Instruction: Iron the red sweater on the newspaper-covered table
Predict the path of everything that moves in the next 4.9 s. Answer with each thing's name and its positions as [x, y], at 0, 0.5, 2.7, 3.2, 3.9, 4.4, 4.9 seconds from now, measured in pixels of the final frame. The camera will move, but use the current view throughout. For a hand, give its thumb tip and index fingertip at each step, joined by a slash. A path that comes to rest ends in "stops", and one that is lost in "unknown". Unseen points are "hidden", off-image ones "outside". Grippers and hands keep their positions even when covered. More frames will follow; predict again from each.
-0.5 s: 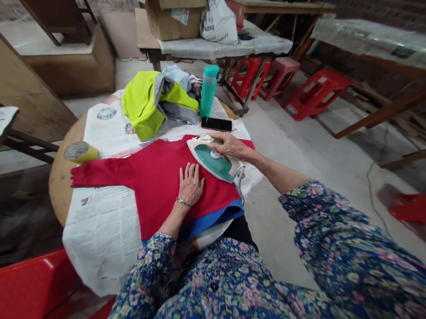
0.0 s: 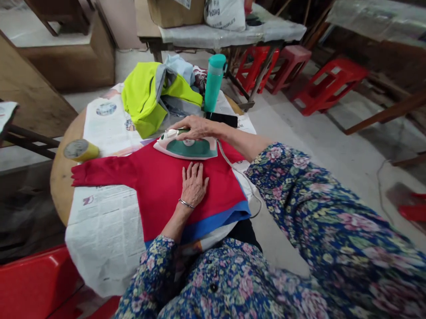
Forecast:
white and teal clothes iron: [188, 144] [223, 156] hidden hidden [243, 211] [228, 161] [234, 188]
right hand: [177, 140]/[167, 134] [214, 143]/[209, 138] unknown

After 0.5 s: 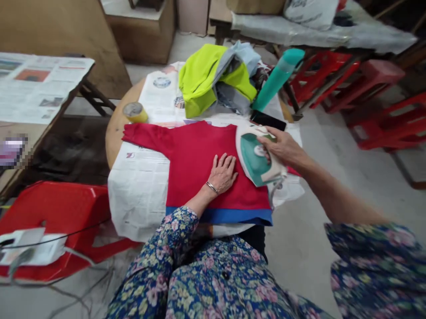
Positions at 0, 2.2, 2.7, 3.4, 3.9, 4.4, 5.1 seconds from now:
white and teal clothes iron: [259, 155] hidden hidden [264, 213] [261, 162] [260, 190] [259, 151]

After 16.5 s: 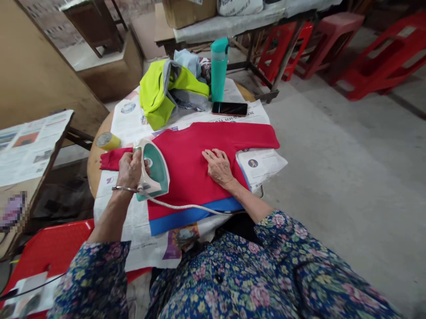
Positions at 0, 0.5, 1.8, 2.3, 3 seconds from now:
white and teal clothes iron: [152, 170] [185, 159] [152, 210] [151, 201] [186, 185]
left hand: [142, 149]/[141, 155] [186, 142]/[180, 149] [149, 191]/[143, 202] [148, 182]/[140, 191] [187, 165]/[179, 175]
right hand: [209, 162]/[200, 152] [210, 162]/[201, 154] [210, 161]/[201, 151] [205, 173]/[206, 151] [209, 183]/[210, 154]

